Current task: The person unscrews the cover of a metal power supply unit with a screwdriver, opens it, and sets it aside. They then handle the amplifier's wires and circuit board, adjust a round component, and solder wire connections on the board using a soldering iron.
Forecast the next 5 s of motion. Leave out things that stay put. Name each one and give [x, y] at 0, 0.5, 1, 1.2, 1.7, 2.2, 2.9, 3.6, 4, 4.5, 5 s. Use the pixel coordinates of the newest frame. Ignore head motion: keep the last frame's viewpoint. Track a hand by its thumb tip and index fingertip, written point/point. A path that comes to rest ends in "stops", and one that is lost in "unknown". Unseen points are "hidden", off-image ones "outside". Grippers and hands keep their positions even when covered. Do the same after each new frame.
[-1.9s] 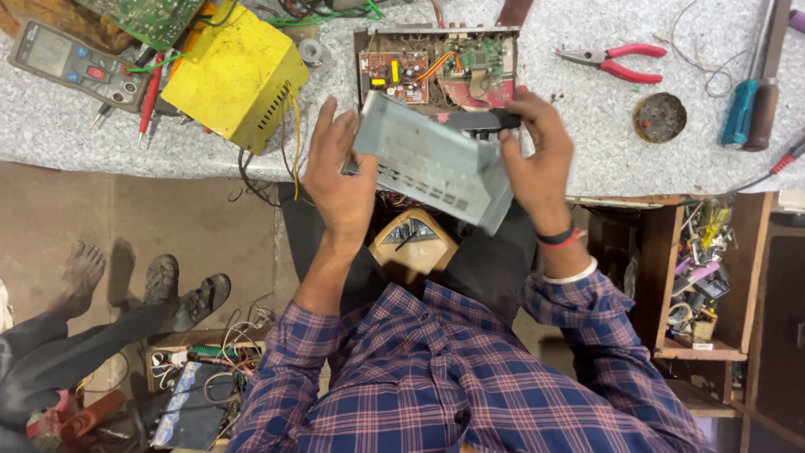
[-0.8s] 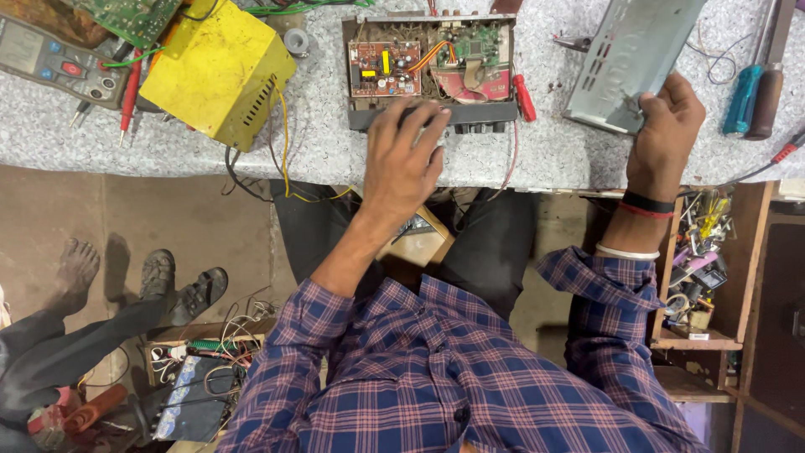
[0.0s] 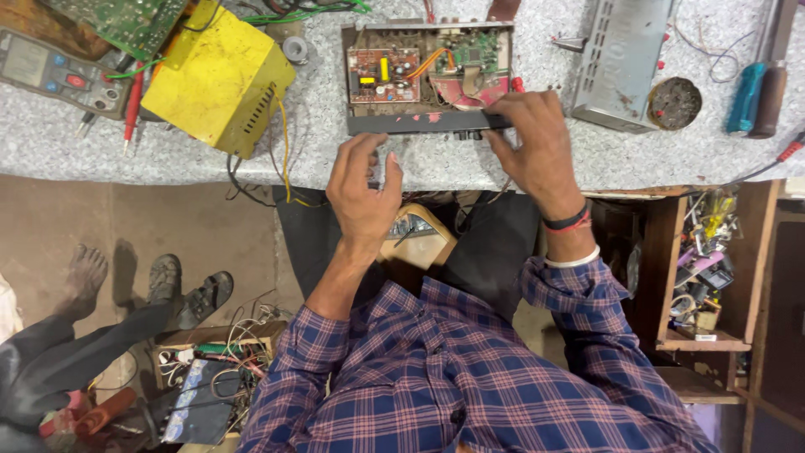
open electronic unit with circuit boards: [430, 78] [419, 107] [407, 122] [412, 116] [389, 98] [383, 105] [375, 108] stops
short black cable piece: hidden hidden [466, 205] [463, 179] [463, 179] [470, 181] [447, 184] [474, 176] stops
left hand: [391, 157]/[382, 135] [392, 149]/[319, 120] [380, 122]/[350, 63] [379, 115]/[372, 46] [373, 63]/[405, 22] [452, 156]/[449, 136] [430, 138]/[446, 122] [417, 144]/[421, 131] [418, 142]/[421, 129] [418, 139]/[420, 127] [427, 125]/[423, 116]
right hand: [486, 137]/[490, 105] [445, 178]/[460, 156] [469, 172]/[471, 169] [480, 143]/[485, 129] [457, 147]/[485, 137] [473, 143]/[487, 142] [463, 146]/[464, 129] [439, 140]/[441, 130] [444, 145]/[443, 134] [436, 135]/[441, 123] [436, 129]/[445, 115]

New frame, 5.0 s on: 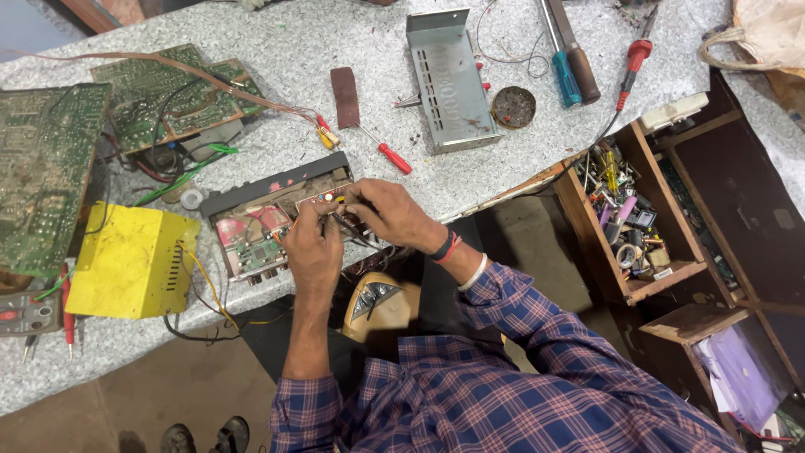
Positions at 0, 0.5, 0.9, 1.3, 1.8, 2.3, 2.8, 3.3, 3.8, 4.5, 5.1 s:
short black cable piece: [362, 237] [442, 237] hidden hidden hidden hidden hidden hidden hidden hidden hidden
black power cord with plug: hidden hidden hidden hidden hidden hidden hidden hidden [619, 279] [562, 272] [403, 305]
wooden drawer of tools and parts: [629, 211] [629, 211] [620, 221] [625, 215] [673, 235] stops
light-edged drawer with cords and plastic bag: hidden hidden hidden hidden [624, 238] [596, 237] [583, 248] stops
left hand: [337, 207]/[328, 202] [333, 208]/[327, 198] [478, 237]/[484, 228] [585, 166]/[577, 163] [528, 173]/[519, 163] [506, 187]/[493, 170] [490, 185]/[470, 167] [506, 186]/[487, 171] [518, 184]/[505, 175] [537, 269]/[543, 237] [397, 310]/[379, 263]
right hand: [342, 208]/[344, 194] [430, 197]/[427, 192] [661, 271]/[687, 273] [662, 245]/[677, 228] [593, 226]/[600, 218] [607, 256]/[619, 258] [590, 275]/[592, 268] [615, 250]/[623, 261] [672, 282]/[647, 271] [608, 274]/[555, 235] [434, 290]/[424, 277]

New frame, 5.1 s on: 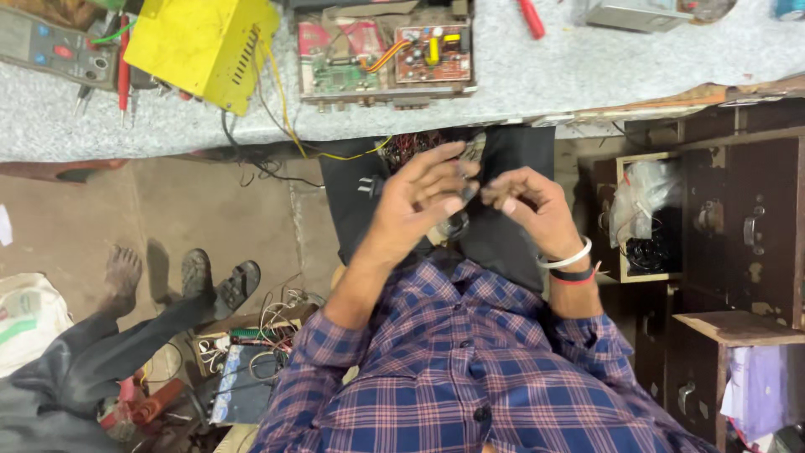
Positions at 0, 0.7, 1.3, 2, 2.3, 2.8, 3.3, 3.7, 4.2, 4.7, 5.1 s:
black power cord with plug: [463, 201] [470, 188] [476, 175] [480, 140] [480, 174] [437, 199] [452, 181] [464, 184] [438, 180] [422, 189] [404, 172]
thin grey twist tie: hidden hidden hidden [450, 154] [458, 172] [435, 193] [444, 176] [458, 184] [454, 188] [441, 207] [440, 199]
left hand: [459, 201]/[458, 144] [433, 179]/[433, 182] [486, 211]/[465, 159] [414, 159]/[421, 174] [459, 190]/[417, 134] [423, 168]/[437, 142] [416, 180]/[426, 118] [445, 176]/[456, 167] [442, 177]/[444, 176] [426, 173]/[429, 179] [388, 147]/[392, 148]
right hand: [498, 199]/[492, 182] [477, 151]/[466, 159] [484, 149]/[473, 169] [468, 168]/[456, 139] [481, 176]/[474, 164] [462, 200]/[451, 187] [451, 182]/[462, 173] [454, 180]/[468, 173] [454, 190]/[469, 174] [469, 210]/[475, 199] [464, 218]/[461, 214]

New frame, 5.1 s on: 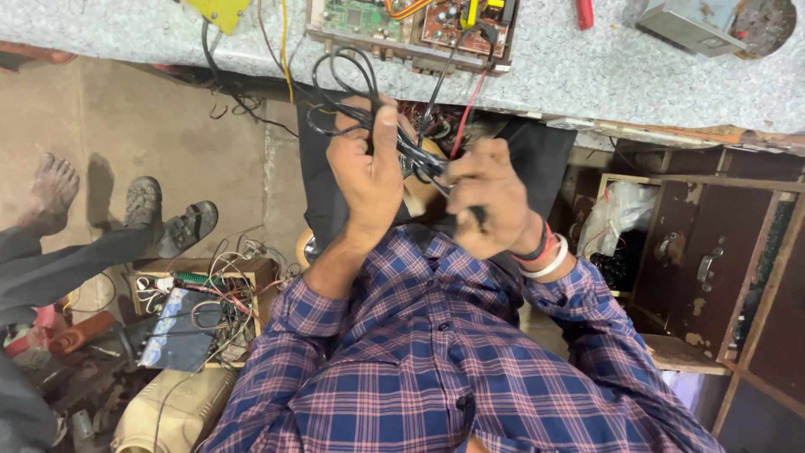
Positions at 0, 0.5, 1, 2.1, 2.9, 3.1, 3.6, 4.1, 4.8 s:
black power cord with plug: [405, 145] [422, 152] [399, 134] [403, 171] [408, 151] [414, 143] [441, 137] [437, 173] [441, 141]
thin grey twist tie: [438, 182] hidden hidden [450, 139] [451, 143] [451, 141] [453, 138] [454, 134] [444, 117]
left hand: [393, 112]/[397, 115] [376, 81]/[390, 78] [340, 79]/[364, 87] [375, 99]/[401, 143] [391, 128]/[384, 87] [441, 156]/[387, 111] [461, 142]/[452, 128] [435, 136]/[433, 139] [409, 102]/[421, 110]
right hand: [458, 207]/[457, 203] [465, 184]/[477, 170] [435, 173]/[440, 159] [483, 128]/[481, 119] [466, 138]/[474, 119] [474, 138]/[470, 118] [457, 140]/[458, 121] [461, 171]/[476, 139] [436, 167]/[473, 134]

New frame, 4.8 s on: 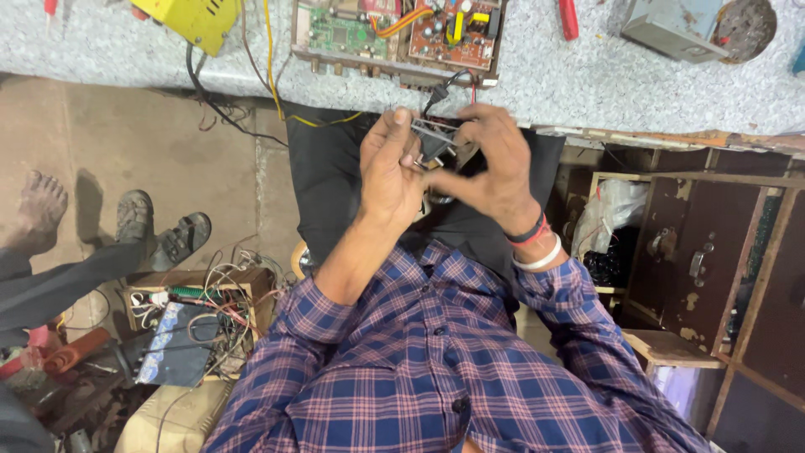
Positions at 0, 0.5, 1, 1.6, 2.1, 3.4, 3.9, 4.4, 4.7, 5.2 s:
black power cord with plug: [431, 151] [441, 150] [437, 137] [419, 141] [453, 127] [416, 173] [408, 172] [418, 155] [435, 134] [472, 119]
thin grey twist tie: [434, 127] [440, 116] [454, 129] [436, 132] hidden hidden hidden hidden hidden hidden
left hand: [399, 113]/[411, 120] [403, 117]/[410, 130] [421, 125]/[415, 133] [400, 113]/[399, 122] [481, 182]/[476, 150] [396, 159]/[403, 157] [370, 168]/[377, 170] [426, 197]/[434, 186] [437, 123]/[413, 97] [463, 111]/[453, 114]
right hand: [428, 177]/[463, 145] [456, 135]/[480, 122] [475, 132]/[518, 109] [457, 136]/[488, 148] [451, 156]/[477, 137] [528, 122]/[522, 114] [487, 110]/[481, 76] [468, 88]/[465, 78] [456, 89]/[457, 76] [478, 86]/[481, 76]

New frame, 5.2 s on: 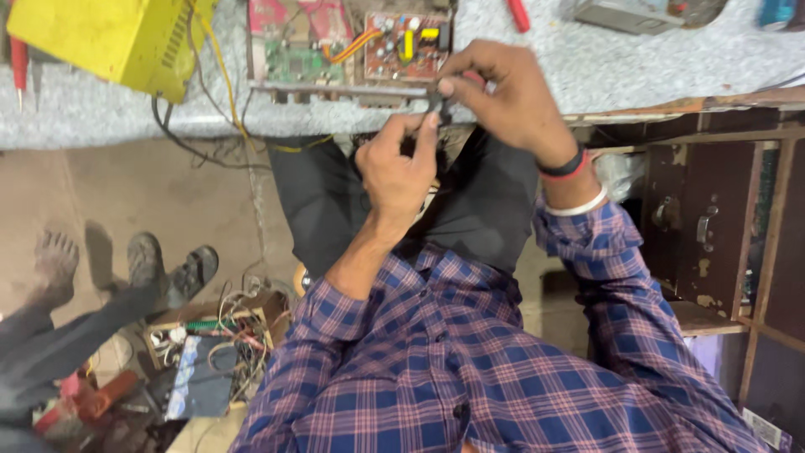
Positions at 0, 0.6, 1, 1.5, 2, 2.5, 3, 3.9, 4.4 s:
black power cord with plug: [435, 126] [435, 114] [435, 112] [435, 111] [426, 116] [404, 195] stops
left hand: [433, 115]/[424, 119] [440, 119]/[429, 124] [440, 117]/[431, 130] [442, 120]/[431, 131] [427, 126]/[412, 137] [417, 122]/[391, 89] [398, 64]/[399, 42] [417, 84]/[418, 72] [430, 80]/[425, 70]
right hand: [444, 88]/[446, 77] [443, 83]/[442, 83] [440, 83]/[442, 84] [441, 86]/[443, 87] [452, 93]/[448, 85] [465, 65]/[465, 40] [487, 56]/[480, 45] [440, 85]/[480, 55] [438, 79]/[481, 62]

